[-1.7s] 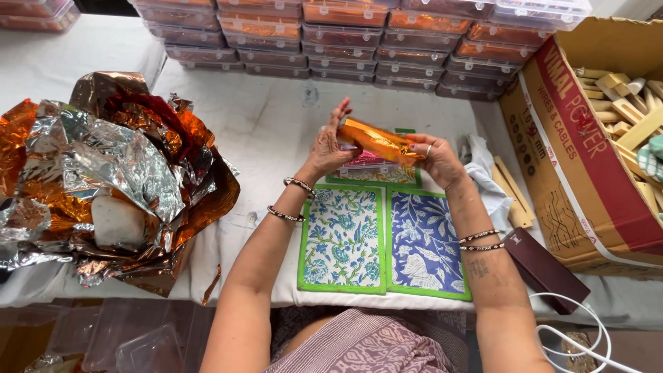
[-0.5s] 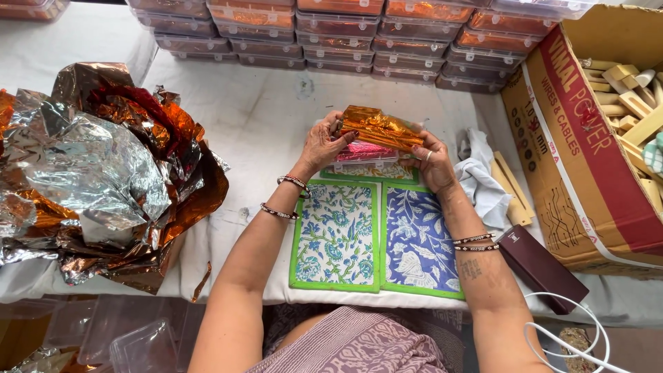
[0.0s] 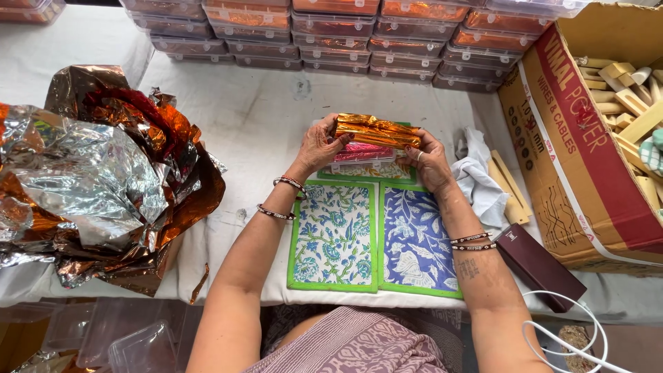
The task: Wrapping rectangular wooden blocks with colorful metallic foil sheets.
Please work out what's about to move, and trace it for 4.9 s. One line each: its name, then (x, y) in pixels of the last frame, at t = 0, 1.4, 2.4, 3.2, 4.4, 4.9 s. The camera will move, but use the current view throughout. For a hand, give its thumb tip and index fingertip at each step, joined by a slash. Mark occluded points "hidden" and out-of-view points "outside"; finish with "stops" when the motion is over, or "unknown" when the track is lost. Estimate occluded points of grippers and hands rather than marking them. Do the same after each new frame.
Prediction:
left hand: (355, 135)/(348, 124) (352, 148)/(336, 98) (356, 151)/(338, 99) (352, 148)/(353, 132) (354, 137)/(351, 129) (356, 145)/(351, 128)

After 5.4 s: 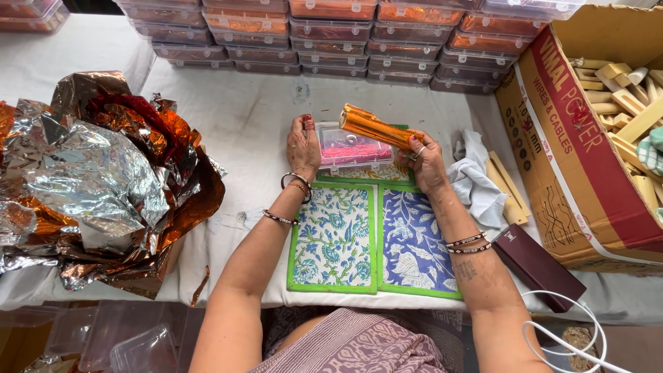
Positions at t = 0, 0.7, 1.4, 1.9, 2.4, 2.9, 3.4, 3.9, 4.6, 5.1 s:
orange foil-wrapped block: (379, 128) (411, 110) (422, 113) (391, 139) (371, 144) (366, 145) (364, 148) (368, 143) (368, 141) (370, 134)
clear plastic box with red foil block: (354, 147) (373, 140) (362, 145) (363, 150) (368, 152) (367, 152) (367, 153) (369, 153) (369, 151) (371, 146)
left hand: (310, 117)/(310, 115) (337, 150)/(345, 128) (341, 128)/(331, 119) (323, 117)/(325, 119) (333, 122)/(336, 122) (331, 123)/(335, 123) (329, 125)/(336, 125) (350, 144)/(349, 122) (353, 146)/(341, 117) (351, 137)/(341, 110)
right hand: (413, 137)/(404, 132) (440, 129)/(433, 126) (453, 130)/(441, 127) (425, 138)/(419, 132) (397, 144)/(404, 134) (391, 148)/(398, 136) (412, 137)/(407, 135) (403, 142)/(405, 132) (401, 144)/(405, 136) (401, 140)/(407, 125)

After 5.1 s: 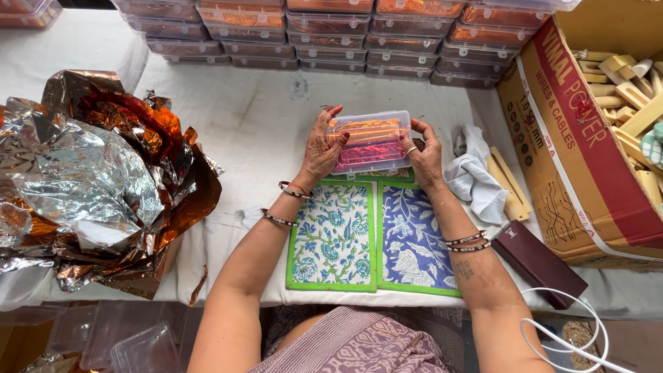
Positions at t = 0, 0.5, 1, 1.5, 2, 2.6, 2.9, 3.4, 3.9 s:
orange foil-wrapped block: (370, 131) (379, 121) (375, 112) (386, 105) (374, 102) hidden hidden hidden hidden
clear plastic box with red foil block: (371, 143) (379, 134) (375, 123) (385, 113) (372, 112) outside outside outside outside
left hand: (350, 134)/(340, 107) (354, 139)/(330, 107) (350, 135)/(331, 106) (359, 142)/(344, 111) (350, 131)/(344, 128) outside outside outside outside
right hand: (401, 137)/(407, 121) (414, 130)/(416, 119) (409, 131)/(415, 116) (416, 128)/(419, 116) (409, 130)/(411, 117) (398, 136)/(397, 125) (397, 141)/(393, 130) (394, 143)/(390, 135) (392, 147)/(388, 140)

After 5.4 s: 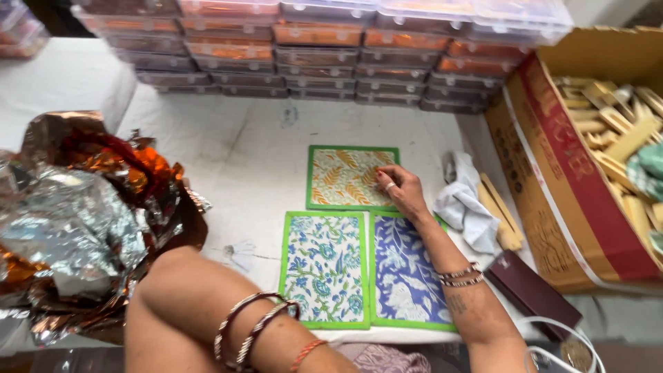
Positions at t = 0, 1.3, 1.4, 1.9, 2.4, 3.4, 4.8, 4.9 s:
left hand: (302, 200)/(288, 158) (380, 207)/(374, 193) (384, 212)/(378, 194) (385, 212)/(381, 193) (382, 209)/(377, 194) (382, 206)/(377, 189) (389, 203)/(384, 189) (389, 204)/(384, 189)
right hand: (381, 172)/(378, 166) (447, 245)/(429, 205) (500, 227)/(483, 180) (650, 133)/(660, 110) (625, 167)/(637, 141) unknown

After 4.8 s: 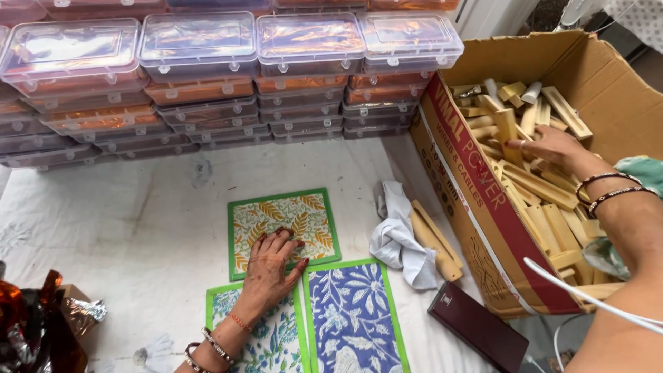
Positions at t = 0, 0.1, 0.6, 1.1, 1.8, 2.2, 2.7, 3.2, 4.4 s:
grooved wooden block: hidden hidden hidden hidden hidden hidden hidden (615, 206) (617, 174)
right hand: (513, 147)/(537, 129) (509, 155)/(524, 140) (510, 207)/(500, 190) (480, 137)/(483, 127) (462, 109)/(454, 110) (470, 151)/(473, 145) (523, 222)/(508, 197) (624, 180)/(630, 140) outside

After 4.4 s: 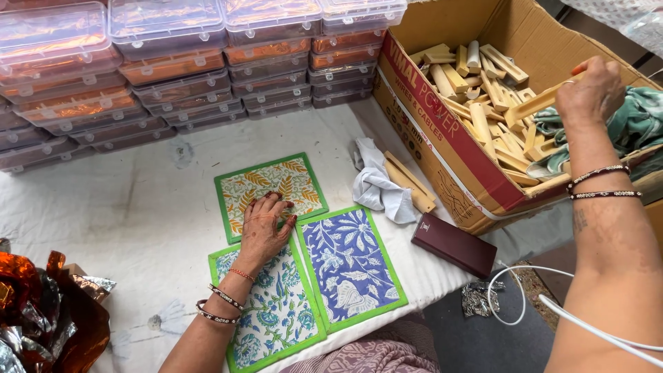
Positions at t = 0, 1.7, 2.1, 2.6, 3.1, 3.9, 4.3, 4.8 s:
white wiping cloth: (380, 184) (380, 184) (380, 184) (376, 181) (323, 157) (273, 181) (266, 193) (261, 198)
grooved wooden block: (541, 102) (491, 21) (273, 161) (280, 193) (274, 191) (238, 202) (245, 206) (248, 206)
grooved wooden block: hidden hidden (200, 191) (196, 227) stops
left hand: (294, 218)/(290, 206) (289, 206)/(276, 186) (238, 194)/(217, 176) (268, 207)/(252, 185) (267, 205)/(242, 184) (231, 193)/(230, 195) (246, 197)/(245, 193) (250, 199)/(251, 198)
right hand: (574, 89)/(573, 83) (534, 54)/(531, 47) (302, 163)/(300, 150) (369, 226)/(358, 189) (320, 173)/(311, 159) (311, 166)/(321, 147) (275, 181)/(270, 173) (255, 216)/(246, 188)

